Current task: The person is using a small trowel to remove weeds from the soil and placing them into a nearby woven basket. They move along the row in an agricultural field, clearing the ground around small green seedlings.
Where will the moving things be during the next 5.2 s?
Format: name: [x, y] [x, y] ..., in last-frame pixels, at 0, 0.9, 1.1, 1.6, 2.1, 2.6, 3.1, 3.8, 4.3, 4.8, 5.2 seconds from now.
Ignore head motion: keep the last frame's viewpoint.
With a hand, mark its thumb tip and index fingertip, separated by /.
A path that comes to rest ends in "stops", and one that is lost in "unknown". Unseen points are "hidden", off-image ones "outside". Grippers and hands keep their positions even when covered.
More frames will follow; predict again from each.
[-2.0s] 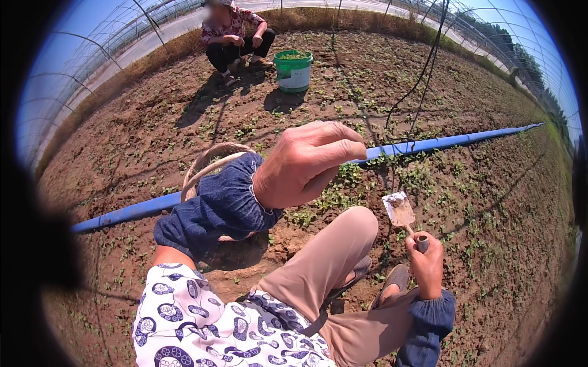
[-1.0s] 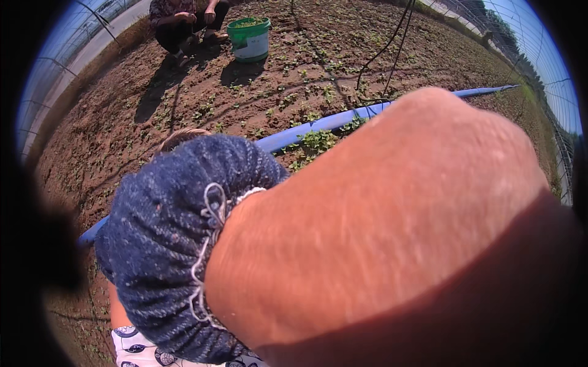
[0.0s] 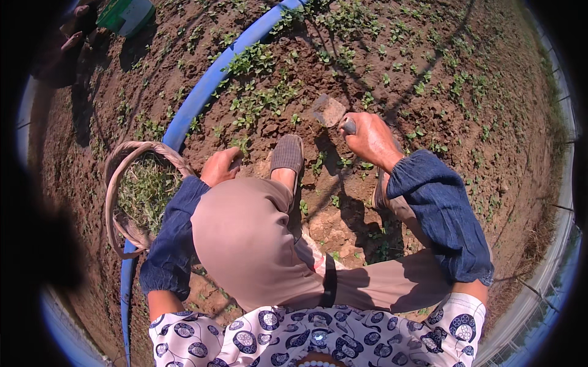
small metal trowel: [336, 117] [310, 97] [313, 95] [306, 95] [307, 104] [311, 100] [318, 103] [313, 101] [317, 103] [314, 104] [312, 104]
bunch of green weeds: hidden [288, 84] [288, 84] [296, 80] [289, 77] [275, 74] [293, 67] [278, 49] [293, 76] [281, 37] [284, 69]
left hand: [240, 163]/[241, 157] [278, 94]/[273, 90] [285, 97]/[280, 87] [294, 92]/[286, 86] [290, 88]/[284, 87] [272, 83]/[271, 83] [286, 74]/[283, 69] [270, 62]/[270, 63] [287, 95]/[283, 92] [260, 43]/[268, 43] [261, 79]/[263, 79]
right hand: [350, 134]/[348, 128] [322, 107]/[319, 106] [324, 104]/[322, 103] [307, 105]/[309, 105] [309, 121]/[308, 118] [317, 113]/[316, 113] [317, 117]/[318, 116] [316, 116]/[316, 114] [316, 119]/[316, 117] stops

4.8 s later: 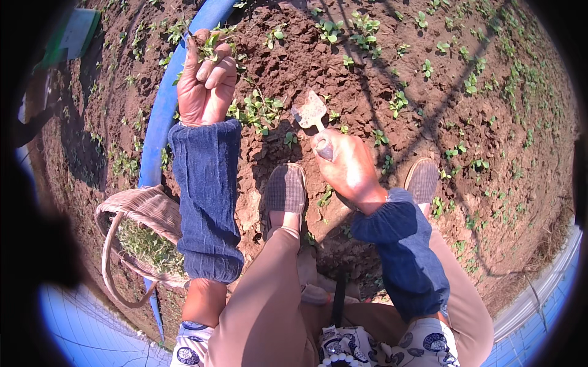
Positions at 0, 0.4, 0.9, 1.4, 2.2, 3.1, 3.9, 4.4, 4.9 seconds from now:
small metal trowel: [316, 120] [311, 120] [313, 119] [304, 130] [283, 121] [364, 88] [391, 79] [308, 124] [320, 94]
bunch of green weeds: [210, 46] [246, 91] [284, 125] [254, 100] [264, 92] [296, 103] [283, 103] [275, 149] [245, 123]
left hand: [201, 44]/[216, 38] [226, 92]/[231, 90] [285, 127]/[285, 126] [261, 105]/[248, 104] [270, 98]/[263, 95] [297, 102]/[295, 94] [285, 105]/[286, 104] [280, 153]/[278, 150] [250, 132]/[252, 120]
right hand: [320, 151]/[318, 146] [319, 151]/[317, 146] [319, 151]/[318, 145] [319, 161]/[319, 154] [275, 144]/[279, 141] [372, 123]/[371, 119] [397, 114]/[392, 111] [322, 156]/[324, 152] [332, 131]/[333, 131]

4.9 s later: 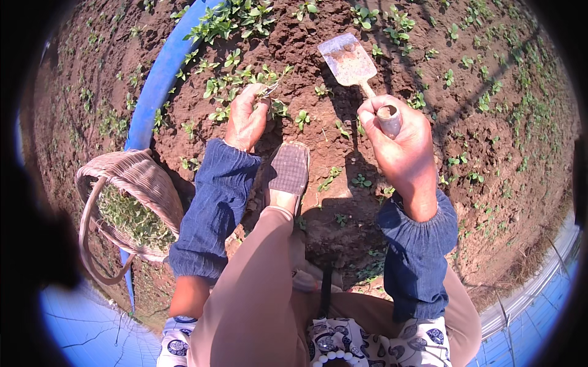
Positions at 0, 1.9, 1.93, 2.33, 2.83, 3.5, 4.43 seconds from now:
small metal trowel: [359, 77] [277, 90] [276, 93] [256, 86] [267, 87] [279, 86] [282, 63]
bunch of green weeds: [267, 90] [250, 79] [249, 77] [246, 75] [247, 74] [256, 66] [100, 211]
left hand: [262, 102]/[266, 90] [248, 84]/[241, 72] [248, 83]/[241, 72] [245, 84]/[241, 76] [244, 83]/[243, 75] [250, 83]/[249, 68] [125, 226]/[95, 218]
right hand: [364, 118]/[364, 117] [302, 128]/[299, 119] [302, 128]/[299, 119] [272, 113]/[277, 101] [284, 105]/[282, 100] [297, 99]/[299, 99] [298, 68]/[305, 76]

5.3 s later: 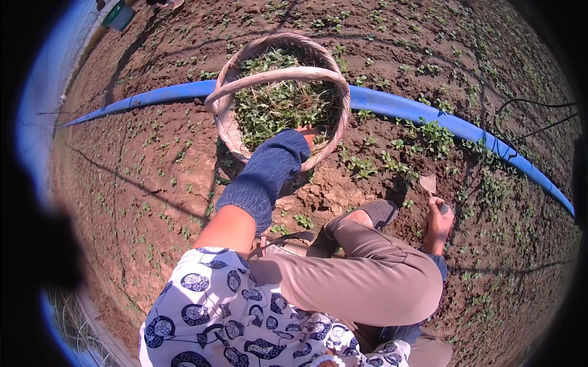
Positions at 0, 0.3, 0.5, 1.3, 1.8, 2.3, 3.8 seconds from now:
small metal trowel: [431, 191] [434, 187] [433, 187] [440, 186] [441, 180] [444, 176] [427, 192]
woven wicker basket: [281, 103] [281, 103] [281, 103] [270, 105] [276, 111] [242, 141] outside
left hand: [311, 143]/[315, 129] [300, 138]/[303, 128] [299, 124]/[303, 104] [240, 101]/[232, 76] [254, 102]/[247, 100] [207, 92]/[209, 98] outside
right hand: [432, 198]/[431, 199] [435, 195]/[433, 198] [433, 195]/[432, 198] [440, 194]/[437, 199] [443, 187]/[440, 187] [450, 184]/[446, 185] [419, 200]/[418, 202]

